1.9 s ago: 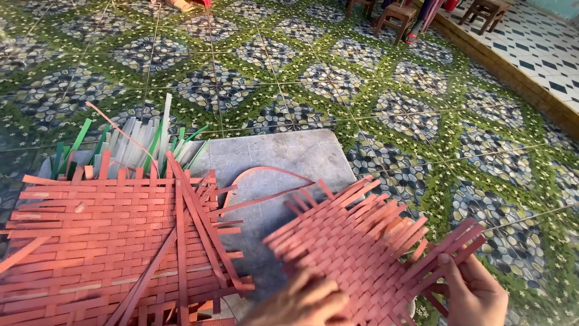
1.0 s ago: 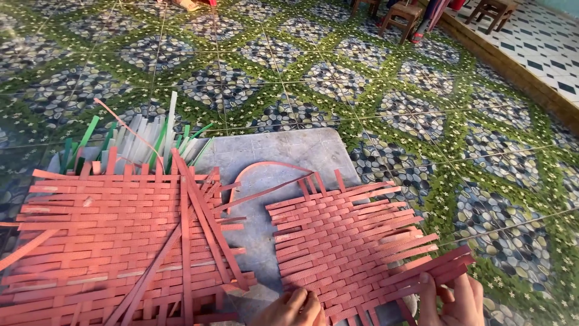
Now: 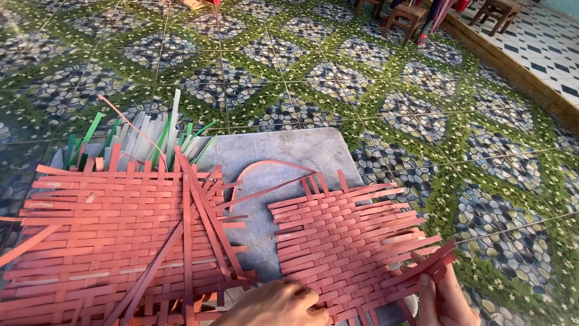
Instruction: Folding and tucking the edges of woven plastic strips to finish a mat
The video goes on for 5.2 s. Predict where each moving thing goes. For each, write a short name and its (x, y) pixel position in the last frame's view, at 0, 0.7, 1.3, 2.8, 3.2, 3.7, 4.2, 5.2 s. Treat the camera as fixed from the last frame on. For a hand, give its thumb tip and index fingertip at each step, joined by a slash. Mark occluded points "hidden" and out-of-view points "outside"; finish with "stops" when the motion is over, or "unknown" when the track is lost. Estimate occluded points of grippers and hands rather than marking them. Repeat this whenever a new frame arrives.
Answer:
left hand: outside/(312, 316) outside (337, 312)/(326, 318) (331, 307)/(322, 321) (334, 314)/(331, 311) (331, 312)/(331, 308) (343, 307)/(341, 313) (349, 307)/(356, 309)
right hand: (427, 275)/(427, 251) (421, 278)/(420, 253) (417, 280)/(407, 258) (380, 300)/(361, 278) (423, 274)/(409, 285) (381, 284)/(384, 296) (351, 293)/(358, 303) (359, 290)/(359, 233)

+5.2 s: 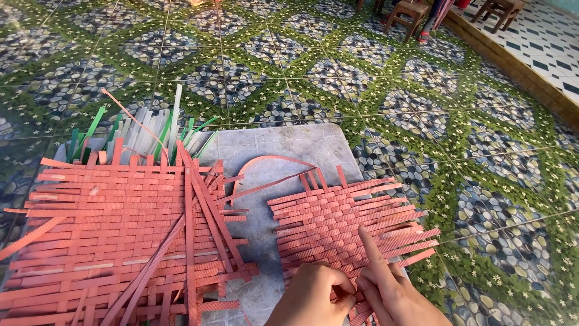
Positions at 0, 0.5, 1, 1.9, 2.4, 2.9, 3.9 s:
left hand: (349, 299)/(356, 301) (345, 301)/(349, 310) (348, 298)/(346, 302) (356, 299)/(349, 299) (350, 295)/(351, 299) (356, 294)/(356, 298) (361, 296)/(354, 301)
right hand: (359, 283)/(359, 226) (393, 270)/(376, 285) (427, 256)/(407, 297) (399, 262)/(369, 292) (391, 263)/(382, 309) (387, 268)/(362, 281) (433, 268)/(415, 276)

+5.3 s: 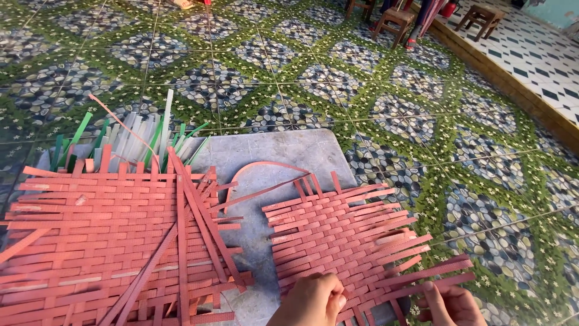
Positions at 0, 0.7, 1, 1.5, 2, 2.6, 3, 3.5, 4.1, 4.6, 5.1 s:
left hand: (340, 296)/(337, 302) (339, 319)/(334, 317) (326, 325)/(317, 325) outside/(320, 309) outside/(323, 313) (335, 320)/(332, 318) (355, 323)/(347, 321) (348, 314)/(348, 314) (335, 311)/(327, 312) (335, 314)/(329, 318) (334, 313)/(330, 317)
right hand: (427, 279)/(429, 292) (366, 305)/(370, 306) (356, 305)/(378, 312) (343, 316)/(364, 321) (347, 314)/(345, 310) (344, 324)/(341, 308) (344, 324)/(347, 310) outside/(346, 311) outside/(344, 305) outside/(342, 308) (329, 316)/(342, 315)

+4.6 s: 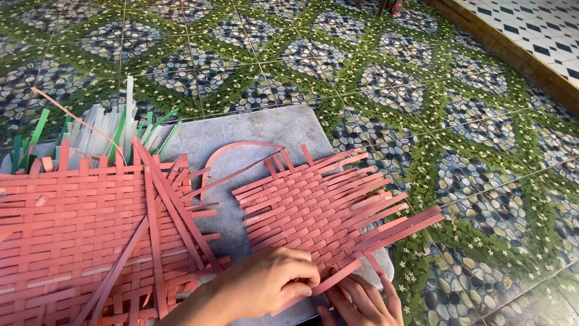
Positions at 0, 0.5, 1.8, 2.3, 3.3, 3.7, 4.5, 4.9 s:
left hand: (312, 288)/(307, 293) (311, 288)/(307, 292) (347, 287)/(350, 269) (345, 273)/(333, 278) (324, 287)/(319, 289) (282, 297)/(309, 291) (313, 303)/(319, 305) (315, 301)/(316, 305)
right hand: (319, 300)/(324, 281) (311, 291)/(324, 289) (318, 295)/(330, 280) (319, 295)/(319, 291) (319, 294)/(330, 298) (314, 297)/(319, 286) (326, 293)/(319, 290) (325, 295)/(322, 282)

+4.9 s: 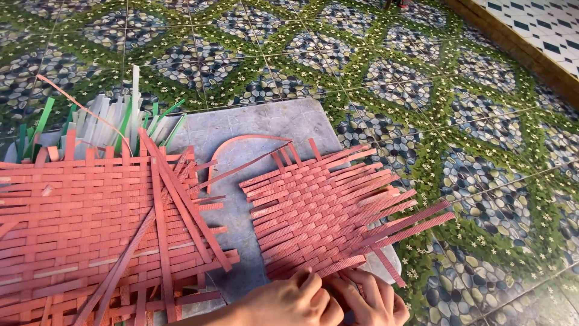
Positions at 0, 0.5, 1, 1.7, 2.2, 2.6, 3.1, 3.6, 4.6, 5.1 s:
small pink woven mat: (318, 214) (317, 214) (317, 213) (320, 212) (319, 212) (319, 205) (313, 193) (312, 193) stops
left hand: (321, 297)/(322, 302) (331, 269)/(333, 255) (312, 287)/(305, 278) (331, 286)/(319, 282) (307, 308)/(303, 268) (294, 273)/(288, 274) (274, 253)/(271, 240) (283, 245)/(281, 247) (283, 245)/(285, 237) (280, 244)/(278, 242)
right hand: (331, 291)/(328, 279) (325, 290)/(328, 283) (318, 289)/(329, 279) (321, 290)/(337, 275) (416, 289)/(410, 284) (388, 246)/(383, 249) (362, 239)/(356, 240) (361, 242)/(357, 242) (316, 251)/(322, 213) (321, 234)/(318, 234)

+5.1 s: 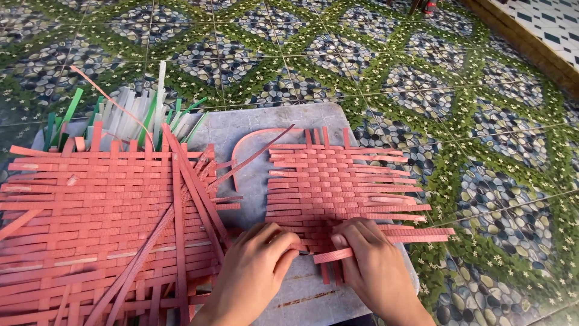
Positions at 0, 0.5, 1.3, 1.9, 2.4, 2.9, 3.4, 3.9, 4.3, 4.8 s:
left hand: (297, 250)/(295, 247) (297, 254)/(289, 241) (306, 248)/(302, 255) (316, 253)/(302, 252) (296, 245)/(298, 246) (310, 253)/(304, 235) (309, 265)/(297, 196) (306, 265)/(301, 201) (308, 268)/(305, 196) (311, 273)/(307, 186)
right hand: (339, 242)/(336, 241) (362, 239)/(347, 230) (333, 239)/(329, 224) (331, 250)/(329, 227) (334, 250)/(331, 228) (331, 248)/(330, 226) (335, 252)/(326, 239) (337, 263)/(355, 202) (336, 262)/(348, 202) (332, 263)/(342, 202)

